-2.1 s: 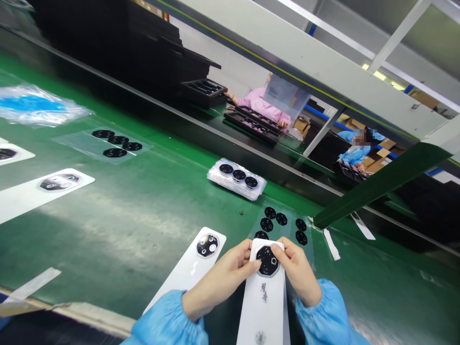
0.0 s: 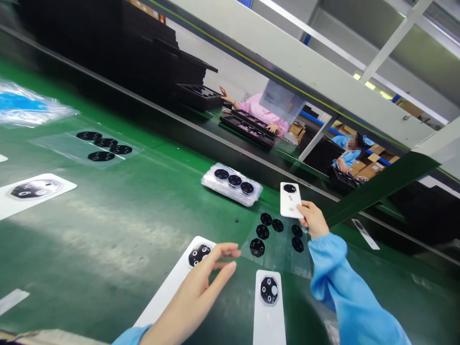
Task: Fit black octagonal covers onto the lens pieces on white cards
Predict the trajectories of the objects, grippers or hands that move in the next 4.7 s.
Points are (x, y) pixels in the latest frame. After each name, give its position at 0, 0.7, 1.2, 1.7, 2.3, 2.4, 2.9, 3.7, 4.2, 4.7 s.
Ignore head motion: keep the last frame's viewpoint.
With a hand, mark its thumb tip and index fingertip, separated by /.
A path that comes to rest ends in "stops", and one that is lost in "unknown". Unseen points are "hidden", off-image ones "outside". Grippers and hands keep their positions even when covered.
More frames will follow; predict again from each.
white card with lens piece: (291, 200) (278, 200) stops
white card with lens piece: (176, 283) (176, 283) (195, 302) (219, 320) (217, 315) (216, 315) (215, 316) (213, 309) (213, 300) (215, 294)
left hand: (235, 265)/(237, 252) (185, 269)/(210, 239) (204, 280)/(220, 242) (233, 292)/(235, 248) (230, 284)/(230, 242) (231, 284)/(231, 241) (232, 286)/(233, 241) (231, 282)/(233, 239) (231, 279)/(232, 238) (230, 270)/(228, 234)
right hand: (296, 203)/(295, 204) (287, 225)/(286, 220) (256, 258)/(260, 243) (257, 258)/(263, 242) (259, 258)/(256, 242) (260, 258)/(256, 242) (258, 256)/(255, 242) (259, 255)/(258, 245) (261, 256)/(258, 244) (267, 251)/(264, 240)

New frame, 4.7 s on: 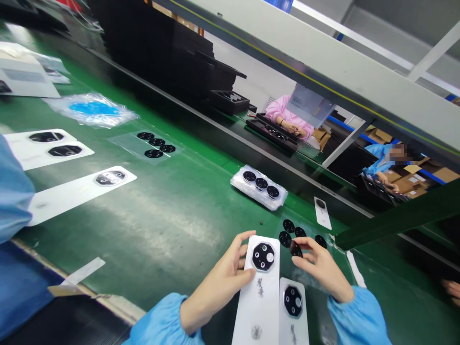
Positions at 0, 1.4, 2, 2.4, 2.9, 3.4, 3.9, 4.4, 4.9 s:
white card with lens piece: (258, 294) (269, 298) (269, 296) (269, 296) (269, 297) (265, 298) (266, 293) (268, 294) (271, 299)
black octagonal cover: (296, 252) (284, 308) (281, 308) (281, 307) (281, 308) (284, 308) (285, 303) (300, 280) (282, 267)
left hand: (262, 272)/(258, 235) (273, 271)/(261, 236) (273, 267)/(259, 236) (270, 274)/(261, 241) (272, 275)/(263, 241) (270, 275)/(267, 245) (270, 272)/(269, 242) (271, 272)/(273, 245) (275, 271)/(277, 248)
right hand: (294, 259)/(291, 246) (285, 335)/(276, 295) (286, 336)/(275, 295) (288, 335)/(275, 293) (285, 336)/(275, 296) (284, 334)/(276, 296) (289, 327)/(276, 294) (301, 296)/(296, 268) (287, 280)/(283, 256)

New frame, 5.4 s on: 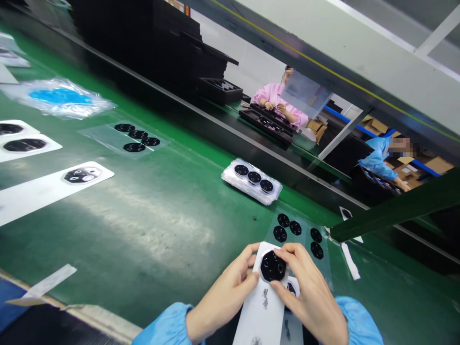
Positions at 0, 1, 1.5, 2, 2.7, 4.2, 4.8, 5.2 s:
white card with lens piece: (262, 301) (262, 302) (259, 303) (255, 305) (253, 305) (251, 309) (254, 306) (255, 305)
black octagonal cover: (273, 266) (272, 267) (270, 269) stops
left hand: (267, 270)/(270, 246) (262, 273)/(269, 248) (257, 272)/(265, 248) (261, 266)/(266, 248) stops
right hand: (278, 279)/(273, 256) (278, 279)/(271, 258) (278, 280)/(271, 260) (274, 284)/(270, 261) (271, 282)/(269, 261) (265, 295)/(267, 260) (291, 258)/(287, 248) (281, 271)/(277, 273)

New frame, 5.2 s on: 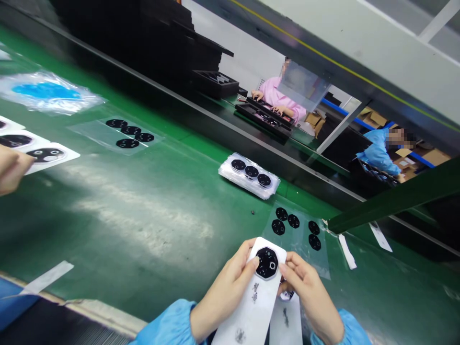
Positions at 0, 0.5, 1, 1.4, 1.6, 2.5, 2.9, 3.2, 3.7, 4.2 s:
white card with lens piece: (253, 295) (251, 300) (252, 301) (254, 301) (254, 304) (265, 310) (294, 309) (296, 309) (276, 306) (276, 303)
black octagonal cover: (266, 263) (267, 262) (269, 265) (270, 267) (272, 271) (277, 275) (293, 271) (293, 272) (282, 270) (283, 267)
left hand: (261, 257)/(264, 246) (271, 272)/(268, 247) (280, 281)/(273, 257) (281, 281)/(276, 261) (281, 285)/(275, 262) (285, 287)/(277, 258) (287, 252)/(285, 256) (290, 246)/(280, 255) (284, 247)/(270, 255) (282, 266)/(279, 260)
right hand: (278, 263)/(275, 265) (280, 260)/(275, 265) (280, 261)/(280, 273) (281, 262)/(283, 274) (277, 262)/(283, 274) (282, 254)/(284, 267) (289, 245)/(286, 259) (287, 245)/(284, 256) stops

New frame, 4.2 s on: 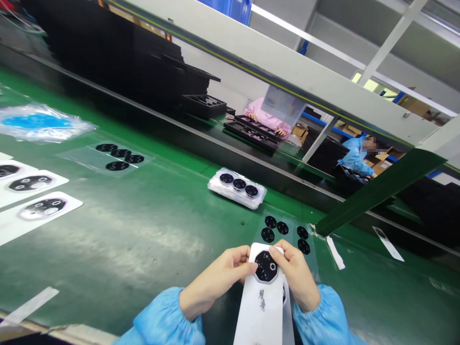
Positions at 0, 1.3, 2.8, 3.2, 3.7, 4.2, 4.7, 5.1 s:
white card with lens piece: (261, 301) (275, 288) (291, 195) (294, 202) stops
white card with lens piece: (287, 322) (287, 322) (287, 322) (287, 322) (282, 319) (286, 324) (280, 298) (257, 279)
black octagonal cover: (265, 266) (266, 253) (289, 187) (295, 194) stops
left hand: (265, 267)/(265, 263) (276, 276)/(271, 267) (240, 230)/(241, 227) (257, 262)/(259, 254) (271, 322)/(277, 275) (268, 322)/(278, 274) (270, 287)/(266, 267) (259, 271)/(256, 252)
right hand: (269, 246)/(273, 258) (273, 262)/(266, 263) (300, 196)/(297, 197) (298, 200)/(298, 200) (295, 284)/(290, 275) (290, 283)/(287, 282) (307, 254)/(306, 243) (305, 260)/(305, 247)

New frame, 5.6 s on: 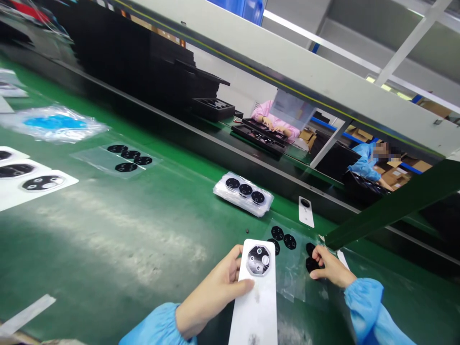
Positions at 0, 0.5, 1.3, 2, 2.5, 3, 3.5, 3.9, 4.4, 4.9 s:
white card with lens piece: (256, 294) (251, 290) (242, 293) (237, 295) (234, 297) (232, 297) (204, 282) (188, 266) stops
left hand: (262, 285)/(260, 258) (259, 283)/(259, 256) (254, 285)/(254, 258) (251, 289)/(251, 261) (249, 295)/(248, 265) (248, 298)/(248, 267) (223, 283)/(226, 257) (210, 271)/(215, 249) stops

